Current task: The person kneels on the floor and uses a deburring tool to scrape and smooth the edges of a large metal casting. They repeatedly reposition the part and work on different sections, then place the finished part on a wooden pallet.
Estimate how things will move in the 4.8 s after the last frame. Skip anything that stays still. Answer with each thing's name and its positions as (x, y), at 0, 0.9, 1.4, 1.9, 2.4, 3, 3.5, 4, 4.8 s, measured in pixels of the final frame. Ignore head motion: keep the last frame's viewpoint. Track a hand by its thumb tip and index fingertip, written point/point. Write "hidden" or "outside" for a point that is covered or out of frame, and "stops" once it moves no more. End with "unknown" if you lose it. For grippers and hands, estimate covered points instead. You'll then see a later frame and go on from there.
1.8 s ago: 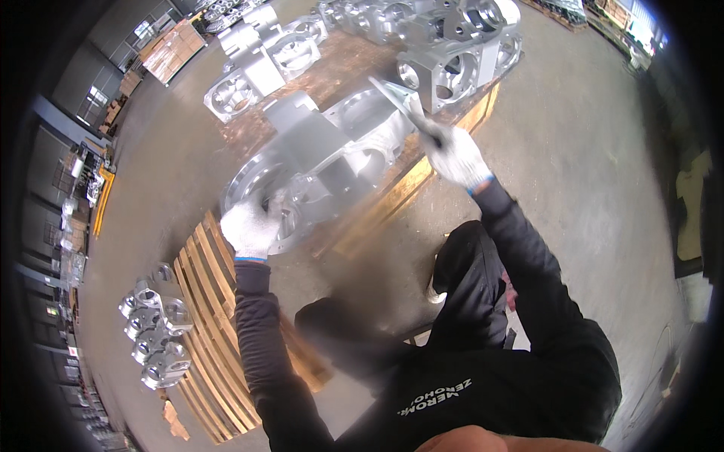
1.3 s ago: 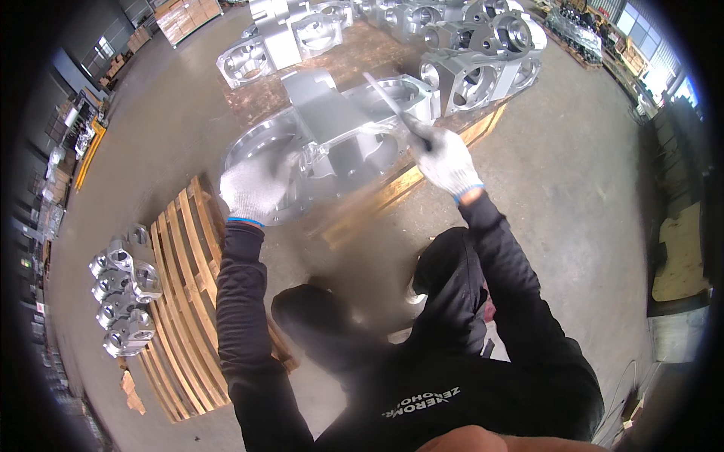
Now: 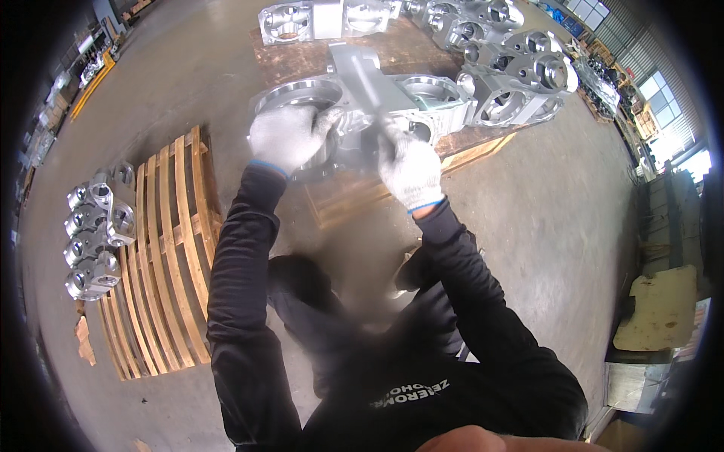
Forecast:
large silver metal casting: (362, 122) (369, 120) (370, 121) (369, 125) (367, 115) (373, 126) (378, 125) (378, 121) (405, 120)
metal file with green and black handle: (377, 111) (348, 203) (347, 180) (310, 243) (264, 183) (447, 194) (468, 109) (465, 115) (418, 70)
left hand: (334, 113)/(317, 116) (320, 104)/(294, 124) (314, 100)/(294, 115) (318, 90)/(302, 92) (314, 95)/(297, 99) (331, 144)/(311, 152) (327, 144)/(309, 149) (321, 155)/(310, 146) (389, 33)/(406, 50)
right hand: (386, 150)/(386, 121) (361, 236)/(357, 211) (359, 219)/(355, 196) (324, 254)/(312, 253) (276, 193)/(264, 198) (451, 224)/(440, 196) (477, 119)/(477, 116) (478, 124)/(470, 114) (448, 102)/(434, 93)

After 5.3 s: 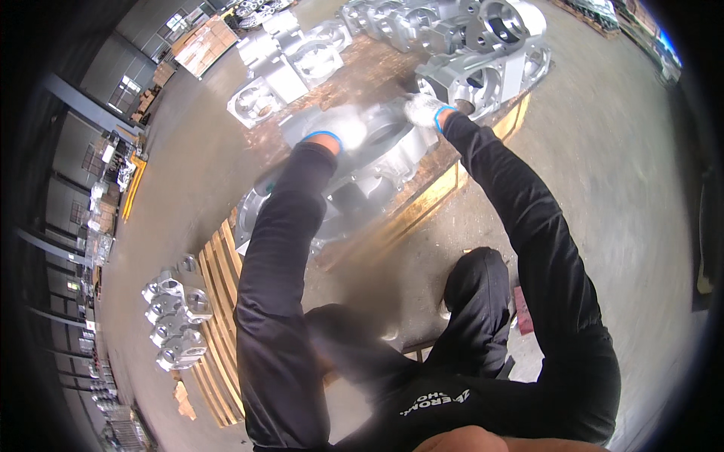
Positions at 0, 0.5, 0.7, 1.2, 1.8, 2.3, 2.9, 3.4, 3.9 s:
large silver metal casting: (343, 175) (340, 184) (341, 182) (340, 189) (346, 194) (340, 191) stops
metal file with green and black handle: (277, 172) (313, 168) (326, 167) (335, 125) (365, 101) (345, 100) (356, 65) (437, 98) (432, 78)
left hand: (365, 117)/(359, 121) (373, 128)/(368, 128) (386, 130)/(381, 129) (395, 147)/(400, 148) (405, 135)/(408, 135) (385, 140)/(390, 138) (290, 155)/(284, 138) (301, 207)/(292, 211) (304, 209)/(294, 208)
right hand: (402, 114)/(406, 112) (419, 119)/(411, 109) (423, 125)/(411, 106) (420, 119)/(415, 108) (425, 115)/(420, 105) (419, 112)/(418, 97) (371, 84)/(363, 62) (391, 130)/(391, 125) (407, 125)/(405, 122)

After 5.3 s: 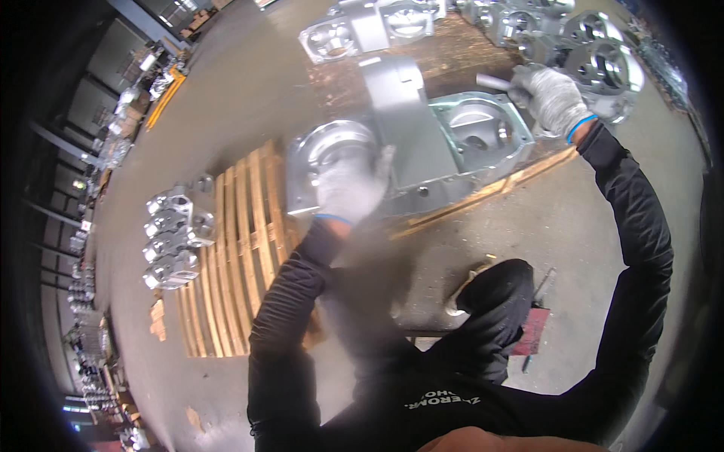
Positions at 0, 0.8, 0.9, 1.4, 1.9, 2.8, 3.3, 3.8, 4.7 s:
metal file with green and black handle: (509, 87) (583, 289) (563, 288) (477, 223) (402, 222) (434, 224) (420, 284) (462, 232) (463, 220)
left hand: (382, 153)/(366, 159) (342, 160)/(343, 145) (341, 166)/(340, 149) (338, 163)/(326, 147) (338, 158)/(334, 149) (343, 163)/(336, 162) (341, 162)/(335, 161) (382, 219)/(354, 194) (460, 199)/(472, 218)
right hand: (517, 88)/(520, 82) (575, 285)/(571, 290) (567, 280)/(560, 285) (483, 252)/(489, 221) (410, 248)/(410, 222) (451, 257)/(446, 232) (438, 297)/(429, 277) (481, 259)/(473, 241) (474, 252)/(467, 233)

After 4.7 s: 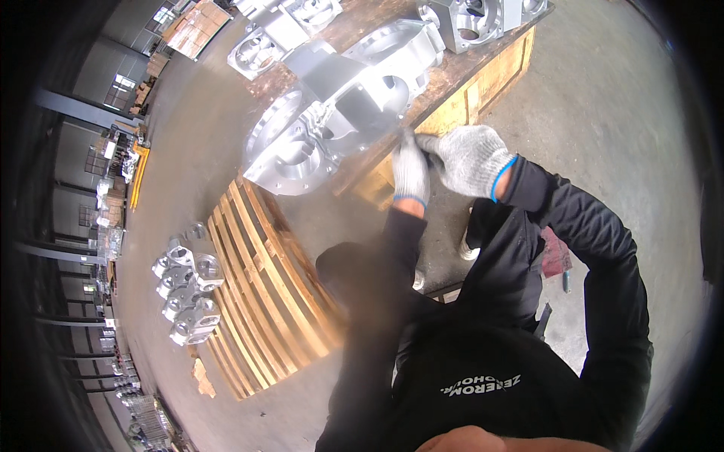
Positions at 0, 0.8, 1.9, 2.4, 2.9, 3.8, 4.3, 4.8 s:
large silver metal casting: (345, 104) (345, 104) (350, 96) (347, 102) (337, 116) (357, 124) (353, 132) (352, 132)
metal file with green and black handle: (416, 139) (404, 145) (361, 137) (343, 113) (374, 95) (452, 129) (439, 108) (438, 103)
left hand: (410, 126)/(432, 141) (404, 133)/(411, 146) (264, 122)/(264, 141) (266, 119)/(267, 136) (279, 112)/(276, 134) (292, 120)/(288, 121) stops
right hand: (442, 164)/(427, 150) (440, 175)/(419, 148) (361, 148)/(355, 143) (340, 124)/(340, 126) (384, 113)/(374, 102) (470, 153)/(461, 125) (461, 128)/(457, 110) (461, 123)/(458, 104)

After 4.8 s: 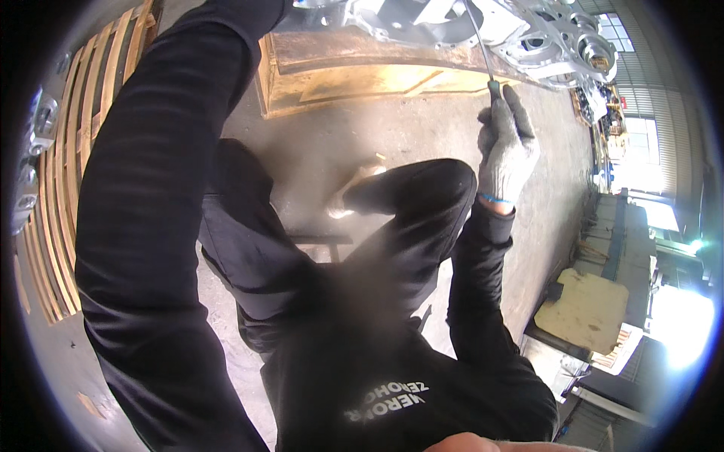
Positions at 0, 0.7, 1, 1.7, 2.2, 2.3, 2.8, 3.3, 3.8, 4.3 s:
large silver metal casting: (394, 14) (394, 16) (394, 14) (392, 12) (387, 12) (386, 10) (380, 13) (374, 17) (369, 6) outside
metal file with green and black handle: (491, 77) (488, 78) (495, 88) (462, 34) (458, 6) (458, 12) (458, 22) (460, 20) (460, 12) (445, 29)
right hand: (500, 110)/(502, 94) (501, 107)/(498, 92) (501, 111)/(500, 97) (443, 27)/(433, 24) (457, 12)/(446, 15) (451, 16)/(444, 19) (446, 28)/(436, 20) (440, 38)/(435, 32) (430, 42)/(438, 19) (433, 38)/(451, 21)

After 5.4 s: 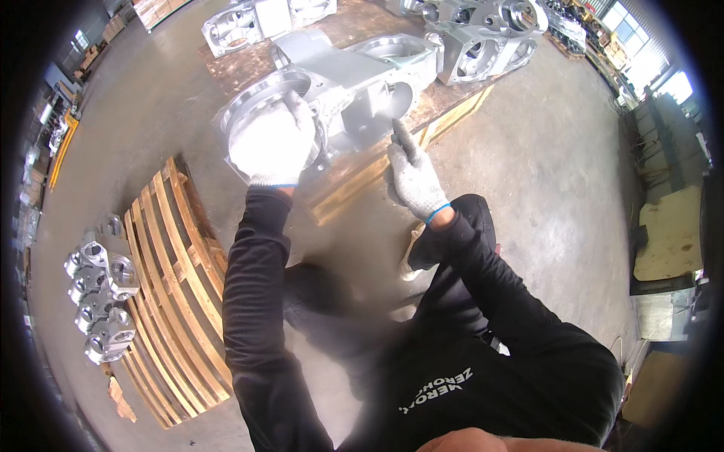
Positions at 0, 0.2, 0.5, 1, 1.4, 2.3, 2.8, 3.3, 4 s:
metal file with green and black handle: (394, 120) (390, 101) (392, 101) (388, 98) (394, 113) (389, 117) (367, 135) (376, 120) (382, 123)
right hand: (387, 133)/(390, 108) (392, 134)/(388, 111) (382, 132)/(389, 102) (391, 136)/(393, 108) (396, 133)/(390, 111) (383, 147)/(390, 117) (348, 169)/(373, 141) (365, 147)/(380, 121) (382, 146)/(381, 122)

